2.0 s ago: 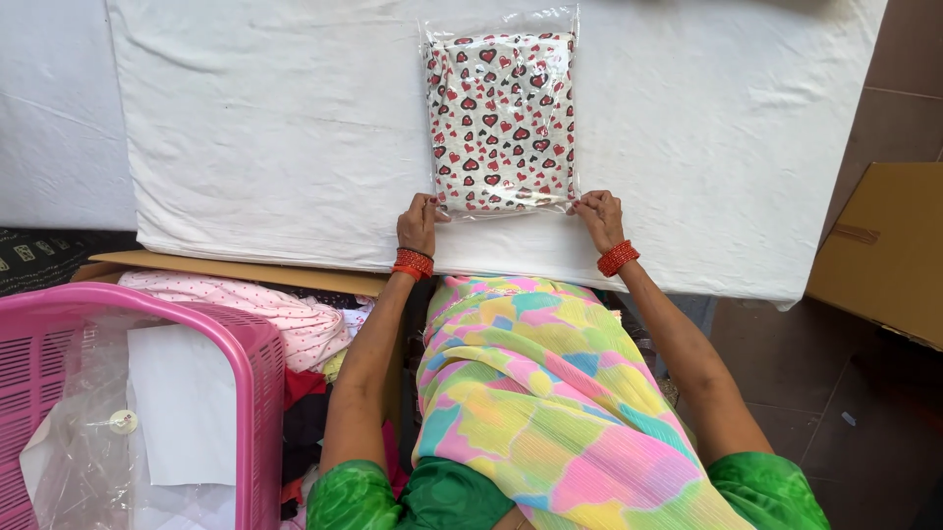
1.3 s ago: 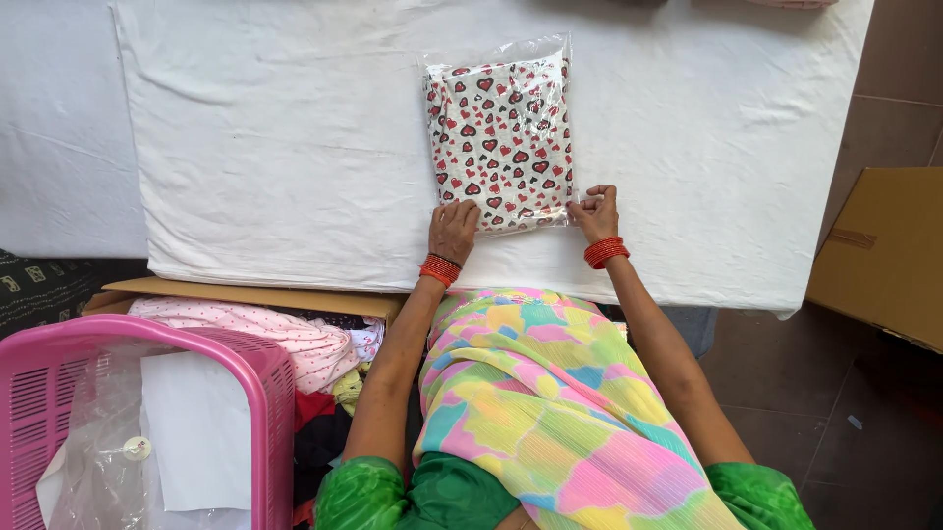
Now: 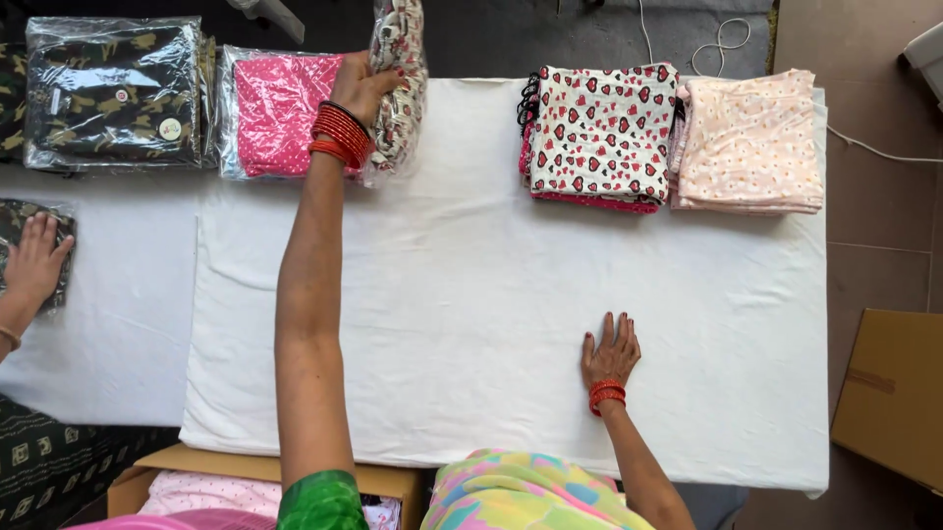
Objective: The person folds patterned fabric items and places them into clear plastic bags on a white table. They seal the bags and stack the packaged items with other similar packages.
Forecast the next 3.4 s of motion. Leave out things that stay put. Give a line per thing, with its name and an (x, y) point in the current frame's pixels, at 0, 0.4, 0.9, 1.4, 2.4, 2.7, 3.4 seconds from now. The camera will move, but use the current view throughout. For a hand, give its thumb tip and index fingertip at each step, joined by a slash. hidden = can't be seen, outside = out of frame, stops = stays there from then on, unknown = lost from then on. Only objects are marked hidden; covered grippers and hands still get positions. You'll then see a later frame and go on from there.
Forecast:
bagged heart-print garment: (395, 85) (461, 134) (445, 143) (448, 121) (461, 165) stops
folded heart-print garment with black drawstring: (603, 132) (603, 132) (603, 132) (603, 132) (602, 120) (579, 252) (583, 365)
left hand: (392, 80)/(394, 78) (399, 128)/(402, 121) (391, 139)/(373, 132) (471, 156)/(441, 123) (494, 354)/(490, 336) (513, 326)/(538, 334) (524, 400)/(517, 394)
right hand: (589, 334)/(611, 312) (588, 346)/(610, 323) (586, 347)/(607, 323) (591, 332)/(610, 313) (634, 160)/(639, 162) (612, 301)/(614, 292) (615, 412)/(631, 409)

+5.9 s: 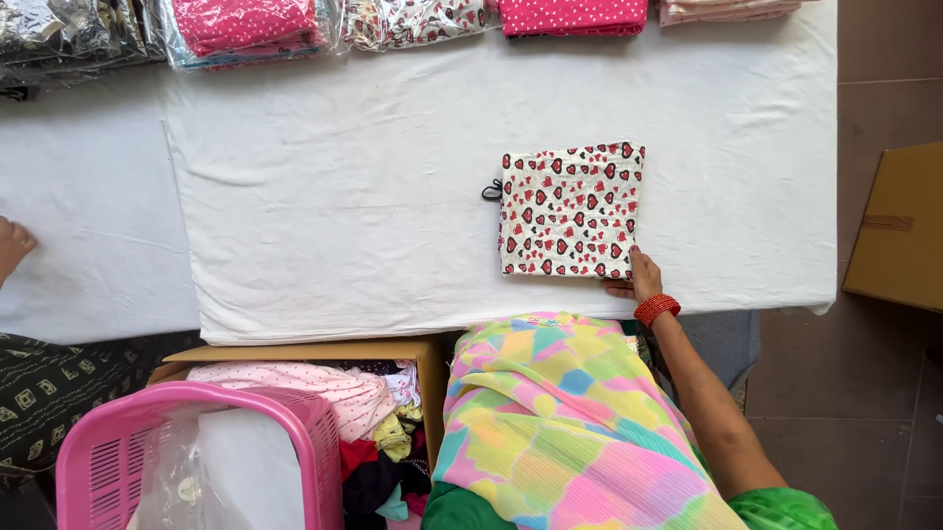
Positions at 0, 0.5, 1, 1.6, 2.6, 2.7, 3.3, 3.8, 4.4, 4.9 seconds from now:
folded heart-print garment with black drawstring: (570, 211) (570, 211) (570, 211) (570, 211) (570, 211) (570, 211) (565, 209) (587, 207) (648, 192) (668, 184)
clear plastic bag: (177, 474) hidden hidden (87, 416) (414, 185) (415, 184) (370, 208) (376, 211) (465, 199) (474, 255)
right hand: (634, 246)/(621, 256) (637, 248)/(623, 257) (634, 251)/(621, 258) (634, 244)/(627, 256) (509, 173)/(516, 154) (508, 170)/(515, 154) (597, 251)/(634, 239) (638, 244)/(660, 236) (648, 243)/(670, 244) (674, 240)/(664, 235)

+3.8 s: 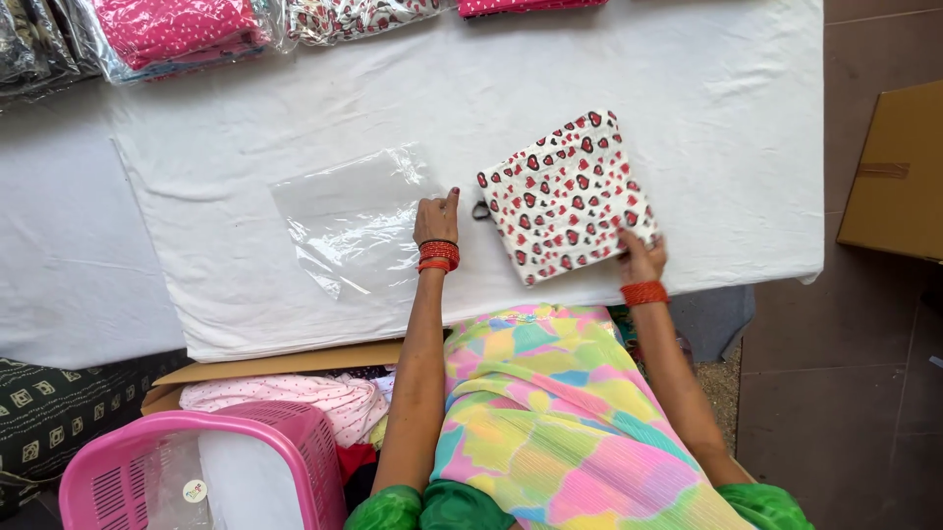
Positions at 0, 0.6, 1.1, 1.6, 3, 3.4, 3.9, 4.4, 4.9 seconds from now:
folded heart-print garment with black drawstring: (567, 197) (629, 175) (647, 166) (623, 198) (546, 208) (508, 286) (540, 236) (547, 229) (543, 224)
clear plastic bag: (358, 221) (447, 198) (463, 253) (465, 238) (409, 161) (428, 150) (410, 156) (435, 148) (422, 128)
left hand: (459, 191)/(447, 207) (536, 211)/(542, 200) (561, 229)/(562, 236) (580, 233)/(567, 237) (486, 197)/(494, 181) (493, 210)/(515, 190) (484, 206)/(503, 178) (502, 208)/(527, 178) (529, 225)/(520, 178)
right hand: (623, 229)/(645, 218) (633, 226)/(657, 225) (659, 222)/(649, 217) (627, 255)/(641, 235) (598, 254)/(607, 181) (564, 277)/(526, 237) (587, 250)/(566, 208) (576, 254)/(571, 207) (560, 245)/(559, 214)

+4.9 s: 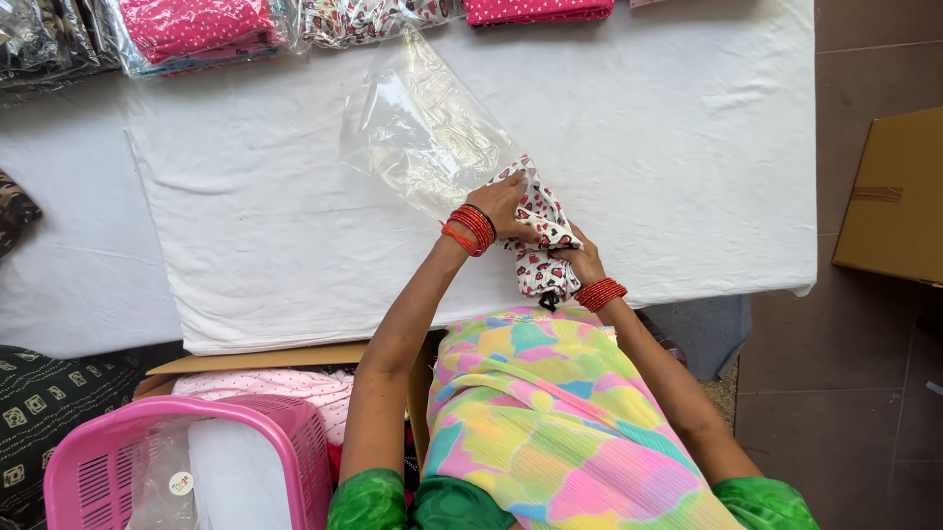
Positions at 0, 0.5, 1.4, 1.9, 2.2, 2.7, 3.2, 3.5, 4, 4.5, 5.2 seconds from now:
folded heart-print garment with black drawstring: (541, 231) (495, 210) (487, 187) (491, 199) (482, 201) (475, 199) (483, 201) (463, 194) (475, 185) stops
clear plastic bag: (426, 132) (440, 164) (486, 190) (493, 201) (484, 203) (476, 203) (481, 204) (465, 199) (482, 191) stops
left hand: (527, 231)/(520, 185) (523, 220)/(536, 188) (566, 271)/(567, 266) (418, 202)/(417, 211) (403, 189)/(404, 191) (464, 266)/(431, 258) (506, 296)/(477, 283) (506, 305)/(494, 304) (462, 205)/(446, 183) (465, 189)/(428, 165) (475, 181)/(438, 154)
right hand: (557, 253)/(556, 223) (547, 270)/(533, 236) (522, 235)/(544, 194) (520, 250)/(495, 234) (502, 252)/(475, 231) (437, 236)/(419, 202) (432, 223)/(419, 202) (408, 211)/(390, 188) (437, 206)/(424, 170) (465, 186)/(453, 148) (470, 169)/(455, 130)

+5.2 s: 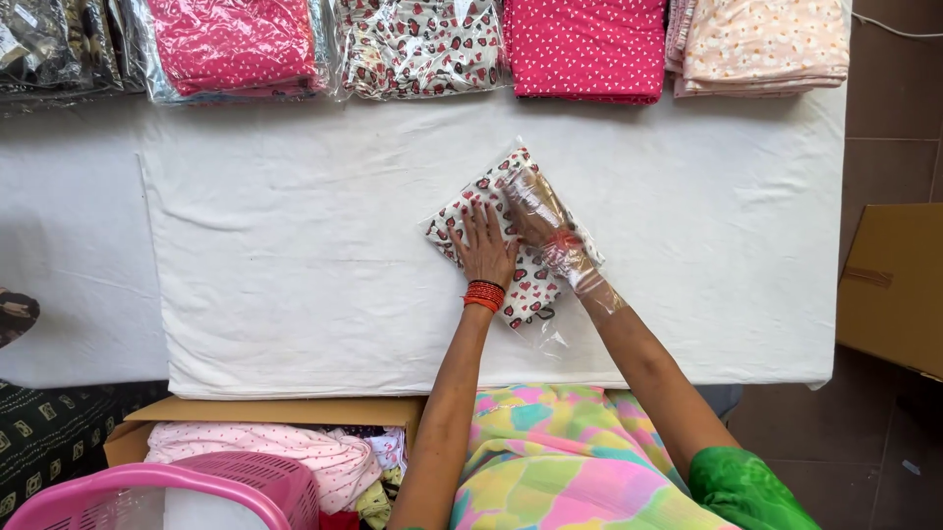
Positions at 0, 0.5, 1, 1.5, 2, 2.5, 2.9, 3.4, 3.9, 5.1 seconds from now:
folded heart-print garment with black drawstring: (513, 236) (515, 236) (547, 262) (507, 196) (505, 203) (508, 243) (508, 240) (514, 246) (504, 271) (487, 165)
clear plastic bag: (519, 243) (525, 246) (554, 274) (516, 216) (511, 219) (508, 241) (508, 240) (512, 247) (503, 264) (487, 162)
left hand: (514, 235)/(479, 204) (501, 251)/(461, 222) (548, 383)/(561, 339) (485, 310)/(510, 298) (483, 315)/(488, 311) (458, 301)/(461, 305) (453, 290)/(442, 285) (513, 310)/(511, 283) (459, 244)/(472, 235) (412, 193)/(424, 160)
right hand: (510, 223)/(502, 184) (539, 265)/(532, 231) (591, 323)/(589, 291) (578, 327)/(556, 315) (601, 270)/(576, 264) (567, 284)/(581, 289) (553, 283)/(570, 268) (550, 278)/(543, 273) (621, 219)/(606, 215) (543, 197)/(542, 176)

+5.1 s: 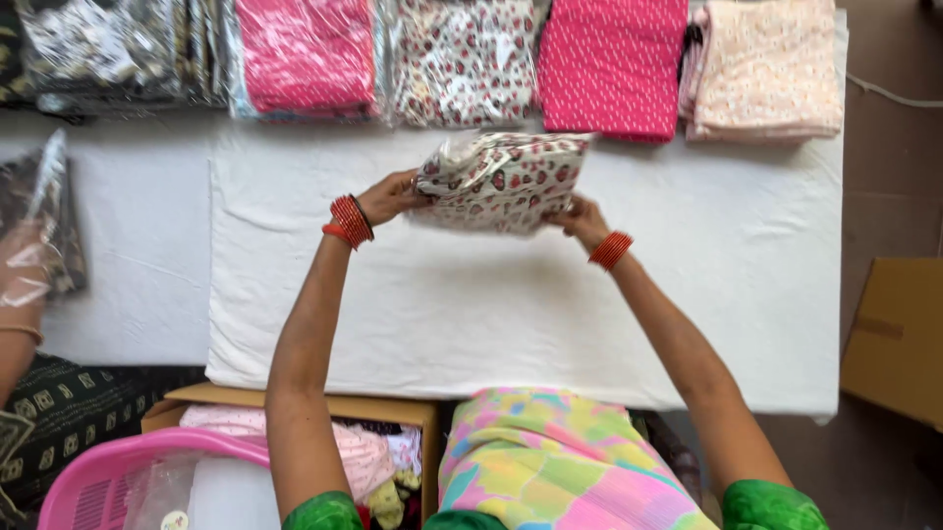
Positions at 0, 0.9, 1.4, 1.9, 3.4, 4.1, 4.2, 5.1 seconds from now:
folded heart-print garment with black drawstring: (498, 183) (469, 70) (457, 78) (461, 81) (458, 100) (462, 94) (467, 99) (451, 72)
clear plastic bag: (498, 181) (467, 71) (458, 81) (446, 68) (444, 99) (456, 94) (463, 97) (451, 70)
left hand: (431, 199)/(444, 172) (402, 76)/(410, 54) (445, 79)/(416, 39) (374, 75)/(358, 38) (381, 158)/(366, 169) (415, 145)/(409, 148) (415, 149)/(421, 154) (424, 76)/(395, 56)
right hand: (548, 218)/(548, 201) (542, 86)/(520, 71) (471, 102)/(488, 56) (470, 97)/(487, 54) (407, 19)/(399, 35) (419, 30)/(419, 17) (402, 7)/(407, 6) (406, 87)/(397, 53)

